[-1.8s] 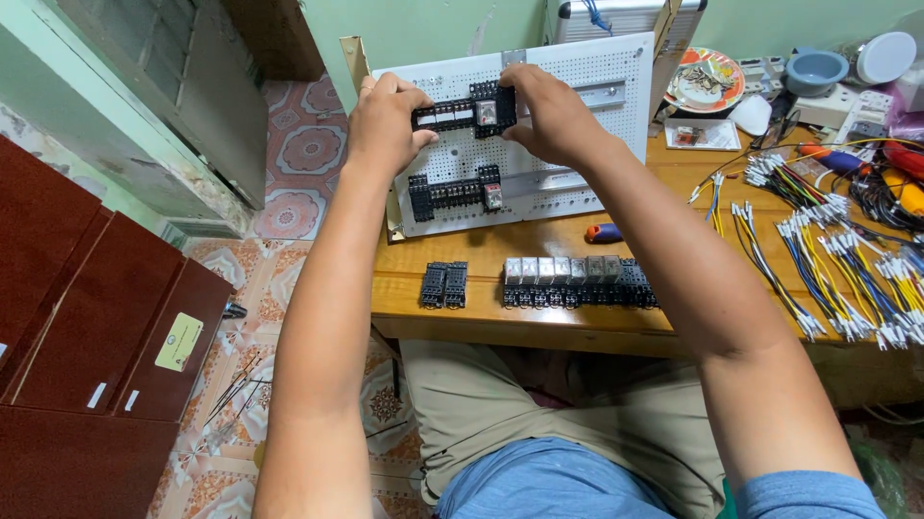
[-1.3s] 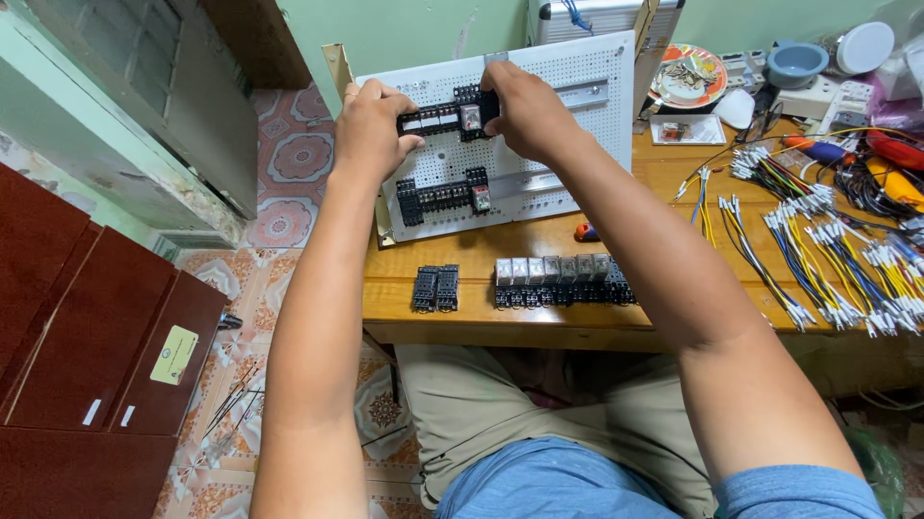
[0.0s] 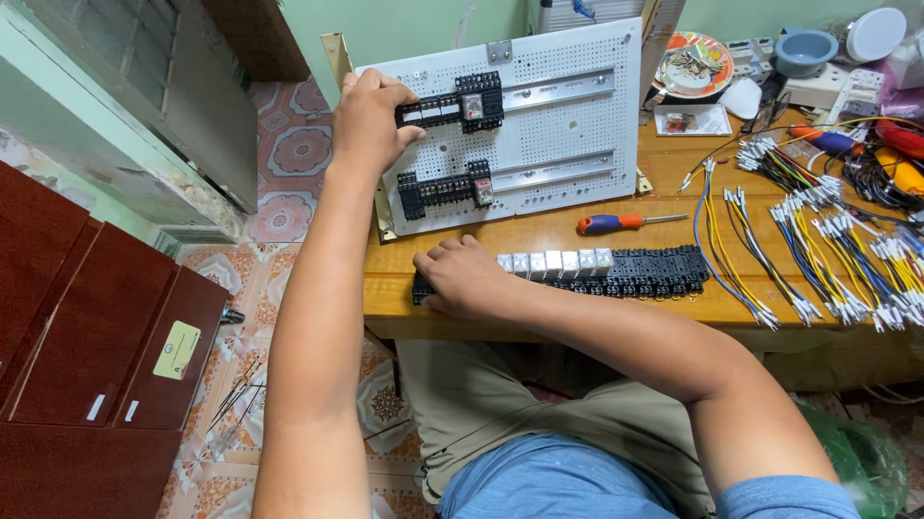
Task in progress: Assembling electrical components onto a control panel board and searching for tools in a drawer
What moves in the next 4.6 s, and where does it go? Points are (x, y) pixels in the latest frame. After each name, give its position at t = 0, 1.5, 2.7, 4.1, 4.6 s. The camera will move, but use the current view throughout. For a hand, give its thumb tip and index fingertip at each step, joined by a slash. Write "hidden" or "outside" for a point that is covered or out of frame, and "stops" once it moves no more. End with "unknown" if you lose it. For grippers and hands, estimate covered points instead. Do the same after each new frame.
black relay socket: (420, 287) (420, 287) (420, 287) (420, 287) (449, 277)
left hand: (423, 133)/(413, 100) (423, 132)/(411, 100) (420, 132)/(410, 98) (495, 307)/(465, 246) (491, 281)/(466, 241)
right hand: (426, 305)/(429, 270) (504, 203)/(494, 174) (509, 197)/(500, 163) (707, 252)/(720, 248) (719, 250)/(722, 252)

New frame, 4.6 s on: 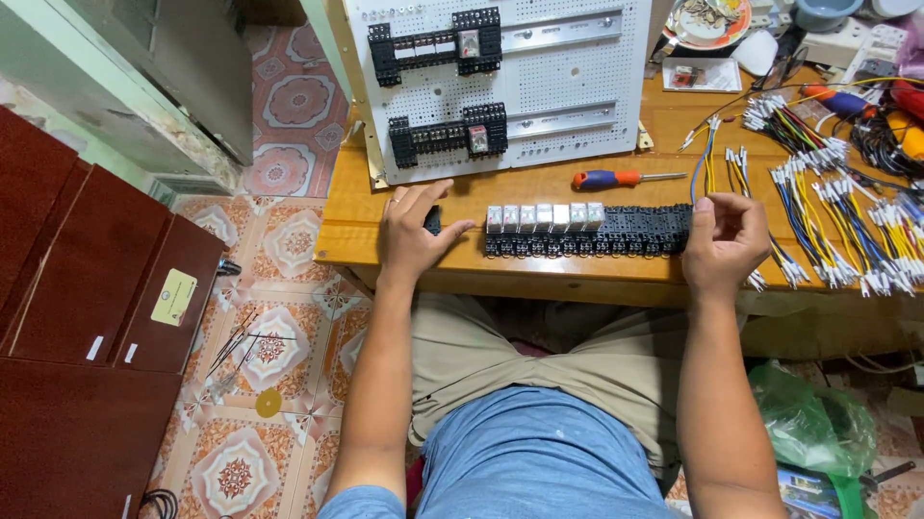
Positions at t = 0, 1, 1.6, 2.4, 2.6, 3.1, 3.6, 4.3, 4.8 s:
black relay socket: (433, 221) (399, 221) stops
pair of clear relays on black sockets: (501, 228) (501, 228) (502, 222) (495, 223) (490, 184) (559, 11) (514, 26) (516, 33) (513, 34)
left hand: (475, 226)/(451, 184) (413, 231)/(401, 193) (497, 230)/(477, 197) (521, 254)/(480, 164) (457, 224)/(443, 174) (448, 202)/(469, 193) (453, 196)/(473, 197) (467, 198)/(474, 195) (475, 83)/outside
right hand: (707, 200)/(711, 203) (672, 204)/(676, 205) (500, 236)/(507, 207) (498, 229)/(500, 199) (493, 186)/(495, 161) (566, 14)/outside (518, 34)/(522, 5) (513, 52)/(513, 8) (506, 63)/outside

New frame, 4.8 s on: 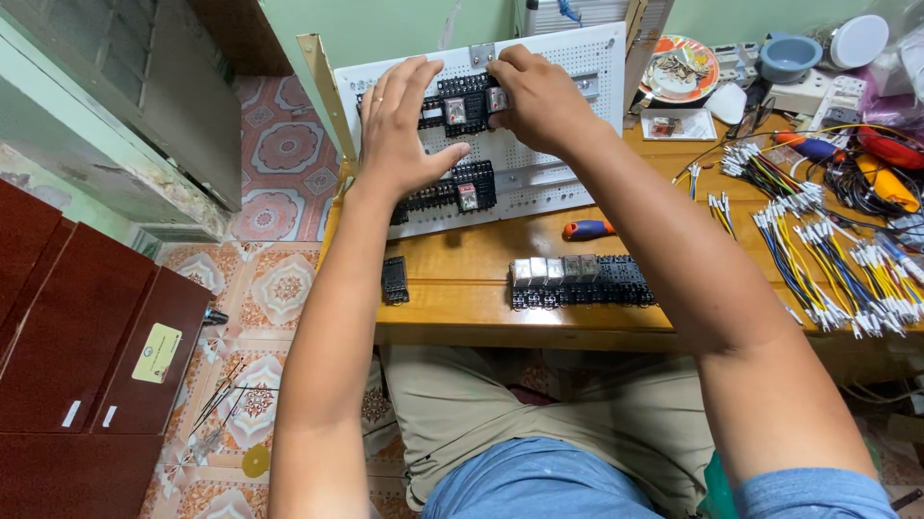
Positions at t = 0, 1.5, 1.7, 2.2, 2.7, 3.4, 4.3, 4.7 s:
pair of clear relays on black sockets: (528, 280) (528, 280) (528, 280) (528, 280) (528, 280) (528, 280) (580, 109) (541, 87)
left hand: (467, 148)/(442, 67) (474, 132)/(471, 71) (473, 131)/(470, 69) (472, 130)/(471, 70) (473, 135)/(470, 72) (450, 144)/(407, 69) (438, 154)/(418, 44) (430, 152)/(415, 50)
right hand: (495, 126)/(491, 68) (513, 127)/(490, 70) (500, 136)/(486, 67) (486, 130)/(512, 67) (502, 145)/(519, 80) (531, 291)/(524, 250) (586, 109)/(593, 81) (548, 89)/(545, 67)

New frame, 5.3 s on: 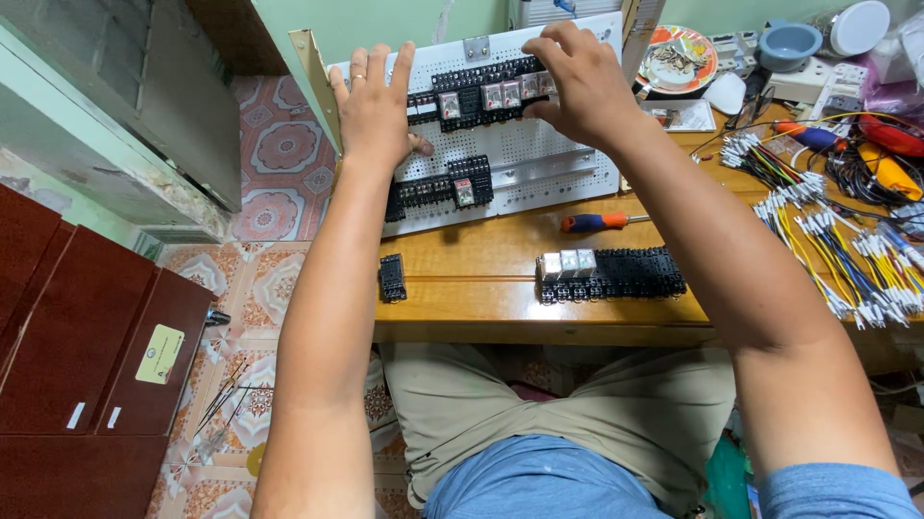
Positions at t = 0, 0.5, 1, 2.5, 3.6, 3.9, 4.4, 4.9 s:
pair of clear relays on black sockets: (559, 274) (559, 274) (559, 274) (559, 274) (554, 275) (553, 212) (569, 66) (567, 83)
right hand: (529, 112)/(528, 48) (521, 120)/(523, 62) (538, 121)/(516, 59) (552, 271)/(549, 236) (540, 289)/(553, 257) (554, 226)/(558, 189) (565, 78)/(579, 48) (556, 102)/(566, 62)

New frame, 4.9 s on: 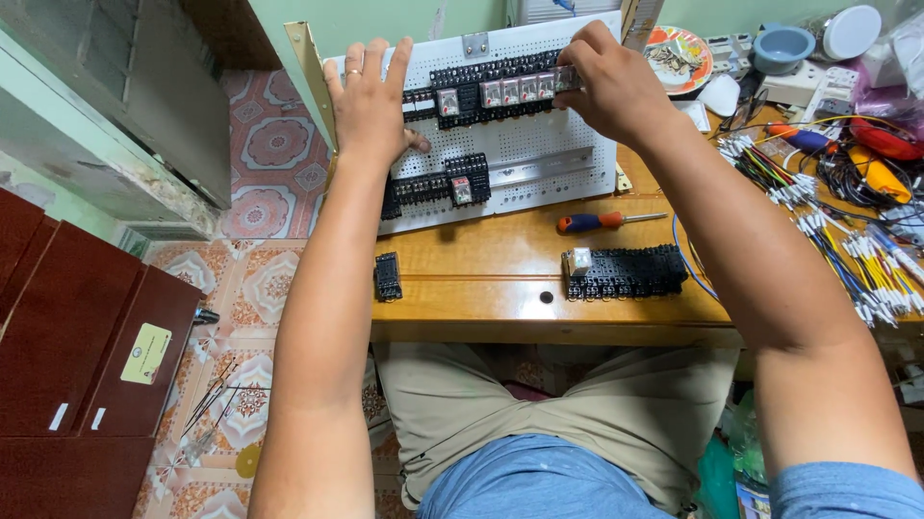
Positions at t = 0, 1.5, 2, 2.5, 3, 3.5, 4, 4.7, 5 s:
single clear relay on black socket: (579, 268) (579, 268) (579, 268) (575, 272) (512, 187) (493, 184) stops
right hand: (557, 100)/(568, 59) (570, 107)/(554, 52) (582, 121)/(604, 45) (571, 286)/(582, 238) (519, 200)/(514, 175) (495, 202)/(488, 175) (512, 184)/(495, 184) (462, 221)/(483, 141) (467, 208)/(487, 142)

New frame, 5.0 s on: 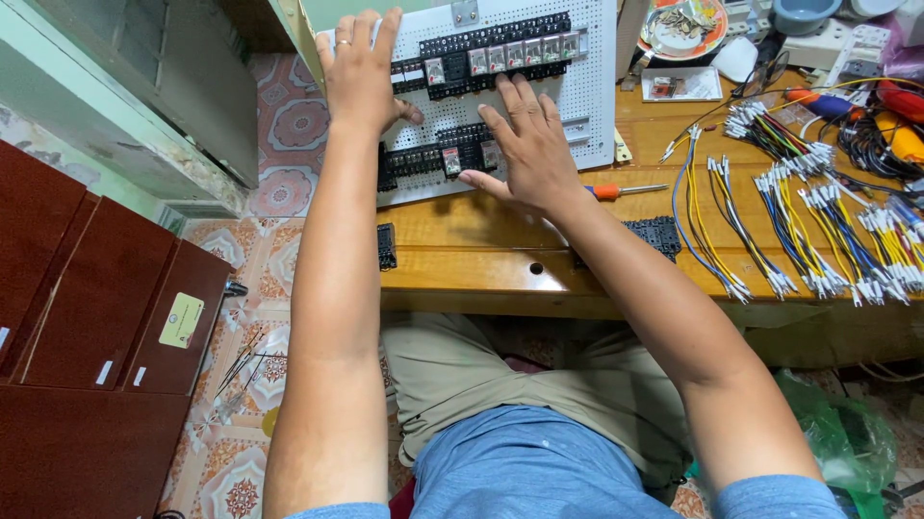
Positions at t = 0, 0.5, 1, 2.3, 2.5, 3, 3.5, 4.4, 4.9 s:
blue and orange screwdriver: (601, 192) (601, 192) (601, 192) (601, 192) (601, 192) (601, 192) (582, 184) (483, 185) (478, 190)
right hand: (461, 175)/(481, 108) (490, 153)/(512, 109) (553, 134)/(562, 101) (619, 242)/(627, 206) (538, 215)/(538, 164) (489, 174)/(483, 116) (594, 207)/(586, 178) (531, 212)/(525, 211) (521, 215)/(512, 216)

